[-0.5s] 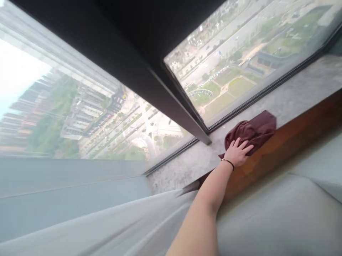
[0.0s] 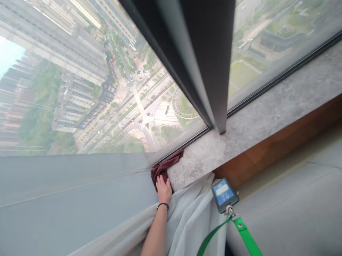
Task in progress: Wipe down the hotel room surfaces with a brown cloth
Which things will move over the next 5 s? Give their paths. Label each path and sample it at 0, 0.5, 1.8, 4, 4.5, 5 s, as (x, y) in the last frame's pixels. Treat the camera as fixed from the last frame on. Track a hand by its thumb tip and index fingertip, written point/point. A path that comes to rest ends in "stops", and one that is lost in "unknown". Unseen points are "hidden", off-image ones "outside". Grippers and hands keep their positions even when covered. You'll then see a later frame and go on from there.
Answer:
brown cloth: (162, 169) (277, 102) outside hidden hidden hidden
left hand: (165, 181)/(159, 177) (294, 116)/(293, 105) outside unknown

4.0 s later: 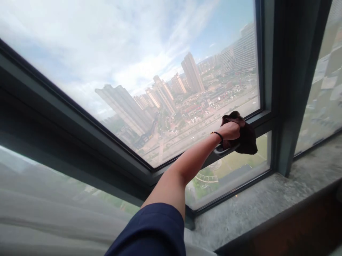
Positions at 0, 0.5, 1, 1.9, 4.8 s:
brown cloth: (242, 134) (166, 177) (163, 189) (173, 175) (192, 159)
dark-framed window sash: (160, 71) (160, 71) (160, 71) (155, 95) (145, 59)
left hand: (236, 133)/(237, 133) (156, 182)/(161, 183) (155, 196)/(160, 190) (166, 175)/(170, 170) (189, 148)/(192, 136)

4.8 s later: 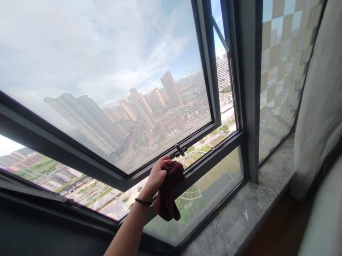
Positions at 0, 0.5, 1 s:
brown cloth: (170, 188) (188, 169) hidden
dark-framed window sash: (118, 82) (145, 101) (156, 105)
left hand: (166, 174)/(170, 160) (185, 162)/(185, 151) unknown

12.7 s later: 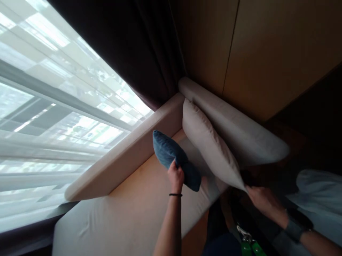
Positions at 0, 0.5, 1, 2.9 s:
blue cushion: (175, 159) (191, 147) (175, 163) (192, 142)
beige pillow: (211, 144) (214, 150) hidden (212, 136)
left hand: (178, 166)/(179, 160) (211, 152)/(203, 150) (192, 159)/(193, 159) unknown
right hand: (248, 190)/(246, 194) (243, 200)/(236, 199) unknown

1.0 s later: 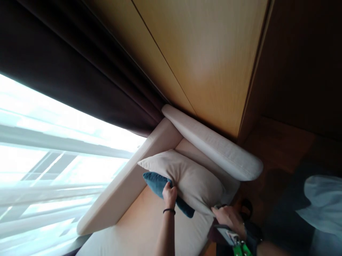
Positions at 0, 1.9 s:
blue cushion: (165, 191) (181, 165)

